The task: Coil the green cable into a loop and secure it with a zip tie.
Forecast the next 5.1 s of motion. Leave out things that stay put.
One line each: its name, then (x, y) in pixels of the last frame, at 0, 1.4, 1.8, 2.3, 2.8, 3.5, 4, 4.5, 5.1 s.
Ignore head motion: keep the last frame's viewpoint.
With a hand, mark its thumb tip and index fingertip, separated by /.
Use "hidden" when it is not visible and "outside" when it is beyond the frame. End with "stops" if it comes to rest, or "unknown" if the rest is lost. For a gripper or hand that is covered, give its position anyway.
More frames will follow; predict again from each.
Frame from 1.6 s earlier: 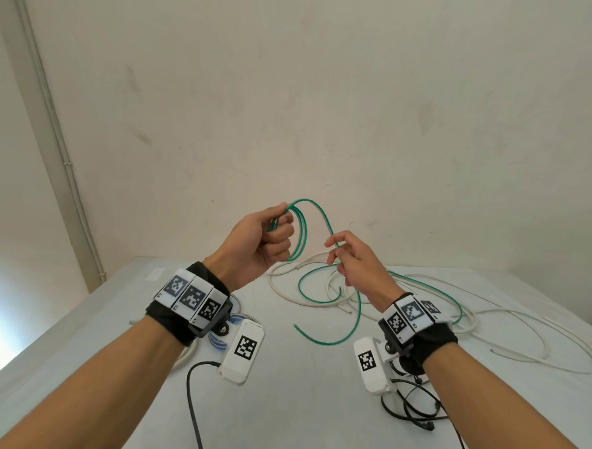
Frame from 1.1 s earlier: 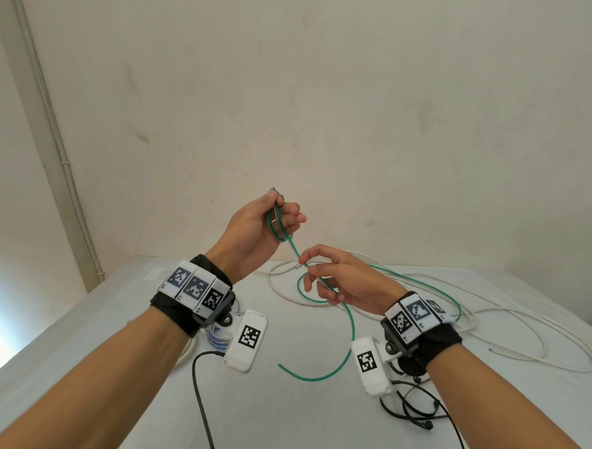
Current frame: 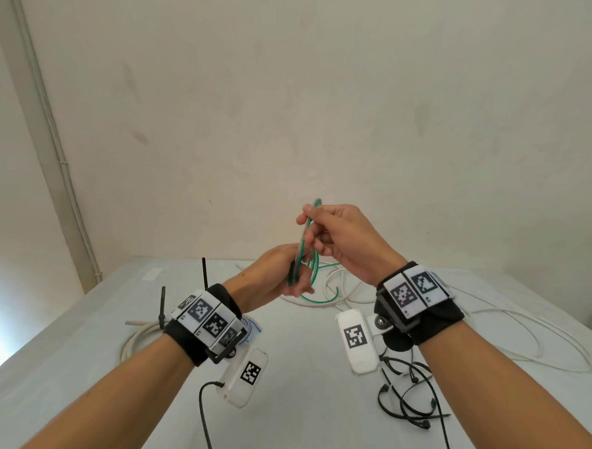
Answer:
green cable: (308, 250) (301, 252) (312, 250) (326, 244) (320, 244) (307, 254) (304, 259) (301, 281) (306, 274)
left hand: (307, 245)/(314, 265) (292, 219)/(282, 241) (296, 230)/(306, 255) (304, 262)/(304, 274) (299, 262)/(304, 257) (290, 246)/(298, 248) (287, 241)/(297, 259) (298, 243)/(293, 267) (294, 248)/(292, 263)
right hand: (306, 208)/(300, 223) (310, 226)/(307, 241) (325, 219)/(327, 237) (349, 219)/(344, 235) (341, 219)/(336, 235) (325, 232)/(322, 248) (316, 234)/(317, 252) (301, 247)/(313, 265) (314, 248)/(306, 260)

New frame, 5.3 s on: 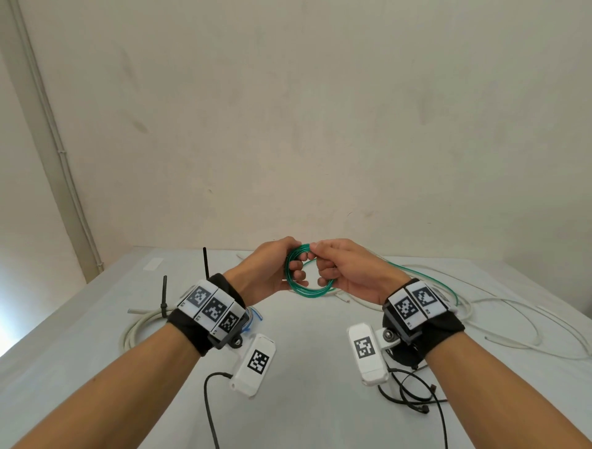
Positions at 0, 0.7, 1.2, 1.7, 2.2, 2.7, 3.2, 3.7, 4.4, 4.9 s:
green cable: (309, 271) (318, 298) (314, 297) (309, 293) (301, 284) (298, 285) (299, 291) (299, 303) stops
black zip tie: hidden (371, 341) (359, 332) (340, 245) (305, 283) (298, 260) (294, 256) (313, 272) (310, 275) (307, 271)
left hand: (299, 245)/(304, 257) (304, 275)/(307, 287) (299, 276)/(303, 287) (293, 272)/(298, 283) (283, 264)/(289, 274) (281, 256)/(288, 276) (295, 257)/(305, 257) (301, 267)/(312, 262) (300, 266)/(309, 263) (302, 261)/(312, 267)
right hand: (311, 245)/(307, 259) (358, 323)/(373, 323) (365, 337)/(366, 326) (350, 237)/(347, 232) (316, 271)/(311, 276) (316, 256)/(310, 257) (308, 255)/(307, 252) (315, 250)/(308, 249) (307, 258)/(304, 261) (312, 253)/(312, 257)

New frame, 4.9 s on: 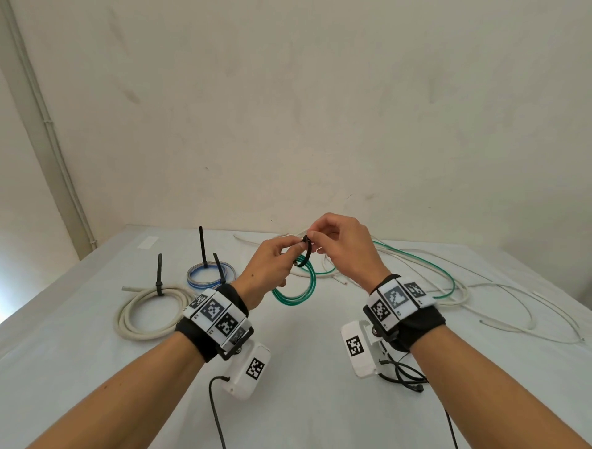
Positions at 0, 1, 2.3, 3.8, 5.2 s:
black zip tie: (306, 251) (305, 256) (302, 261) (307, 246) (289, 252)
left hand: (301, 240)/(312, 247) (300, 248)/(308, 254) (291, 247)/(308, 254) (303, 251)/(314, 247) (288, 251)/(298, 246)
right hand: (312, 233)/(312, 237) (313, 238)/(314, 243) (314, 248)/(313, 251) (319, 231)/(317, 230) (289, 249)/(299, 236)

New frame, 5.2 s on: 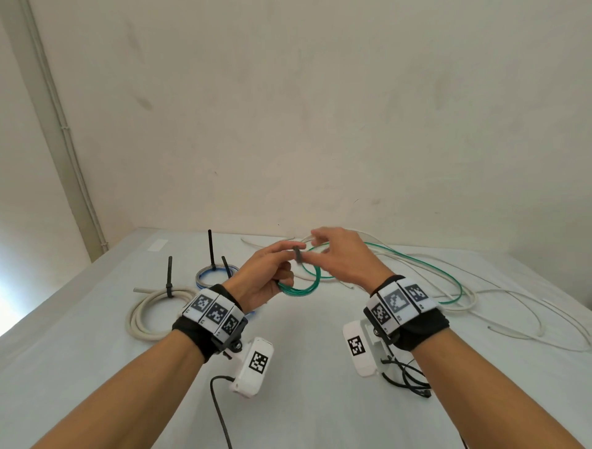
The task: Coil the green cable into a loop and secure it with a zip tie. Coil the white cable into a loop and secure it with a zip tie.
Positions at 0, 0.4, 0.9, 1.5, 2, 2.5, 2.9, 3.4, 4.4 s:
green cable: (299, 276) (287, 278) (275, 289) (277, 289) (274, 283) (260, 299) (238, 340) (223, 345) (223, 345)
black zip tie: (298, 256) (285, 259) (266, 257) (268, 259) (268, 252) (245, 267) (213, 316) (219, 312) (219, 312)
white cable: (356, 231) (356, 231) (356, 231) (356, 231) (356, 231) (356, 231) (356, 231) (356, 231) (344, 198)
left hand: (296, 254)/(306, 249) (280, 256)/(292, 252) (271, 264)/(274, 267) (272, 261)/(273, 258) (270, 270)/(269, 262) (243, 277)/(246, 276) (221, 241)/(236, 243) (240, 245)/(255, 248) (300, 230)/(297, 232)
right hand: (298, 252)/(308, 240) (300, 272)/(301, 279) (286, 277)/(280, 274) (288, 281)/(284, 283) (288, 276)/(283, 274) (270, 292)/(272, 289) (243, 320)/(251, 315) (312, 285)/(314, 282) (346, 210)/(340, 211)

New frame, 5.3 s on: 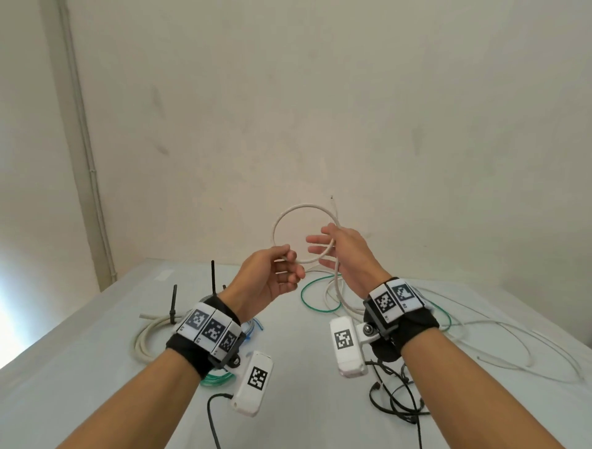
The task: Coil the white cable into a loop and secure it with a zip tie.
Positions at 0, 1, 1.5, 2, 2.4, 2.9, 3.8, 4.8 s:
white cable: (305, 233) (285, 269) (281, 274) (285, 264) (292, 277) (296, 270) (295, 269) (284, 266)
left hand: (291, 249)/(290, 260) (278, 247)/(283, 255) (276, 247)/(270, 260) (263, 241)/(272, 254) (284, 254)/(293, 271) (277, 250)/(305, 260) (280, 271)/(285, 268) (272, 249)/(278, 257)
right hand: (328, 226)/(318, 231) (294, 246)/(283, 259) (293, 252)/(285, 265) (305, 250)/(293, 255) (300, 256)/(290, 262) (306, 249)/(294, 253) (302, 247)/(291, 249) (301, 247)/(288, 262)

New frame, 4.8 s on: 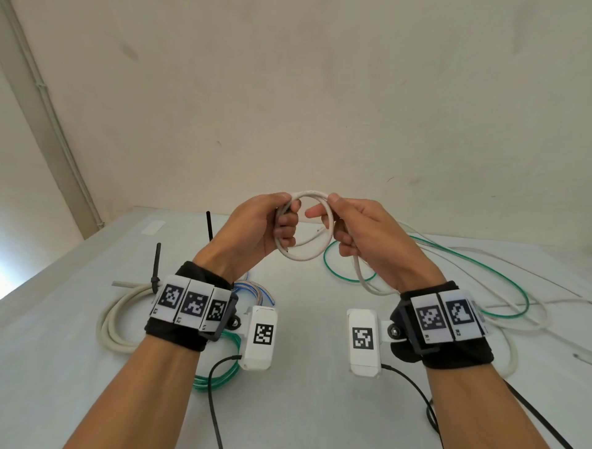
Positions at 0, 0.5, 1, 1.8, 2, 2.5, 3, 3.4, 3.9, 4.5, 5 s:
white cable: (305, 226) (304, 240) (322, 222) (310, 238) (308, 243) (303, 228) (307, 229) (301, 213) (306, 207) (351, 189) (350, 208)
left hand: (286, 198)/(296, 210) (304, 195)/(303, 221) (295, 213)/(313, 209) (313, 233)/(318, 236) (304, 190)/(317, 234) (288, 191)/(292, 212) (299, 184)/(278, 212) (272, 174)/(265, 208) (269, 178)/(278, 208) (349, 259)/(357, 268) (314, 221)/(316, 216)
right hand: (331, 195)/(310, 219) (318, 208)/(317, 236) (340, 200)/(332, 217) (326, 203)/(317, 229) (321, 210)/(317, 235) (323, 200)/(314, 229) (323, 199)/(315, 225) (326, 197)/(313, 211) (336, 191)/(314, 213) (382, 162)/(372, 182) (376, 176)/(373, 196)

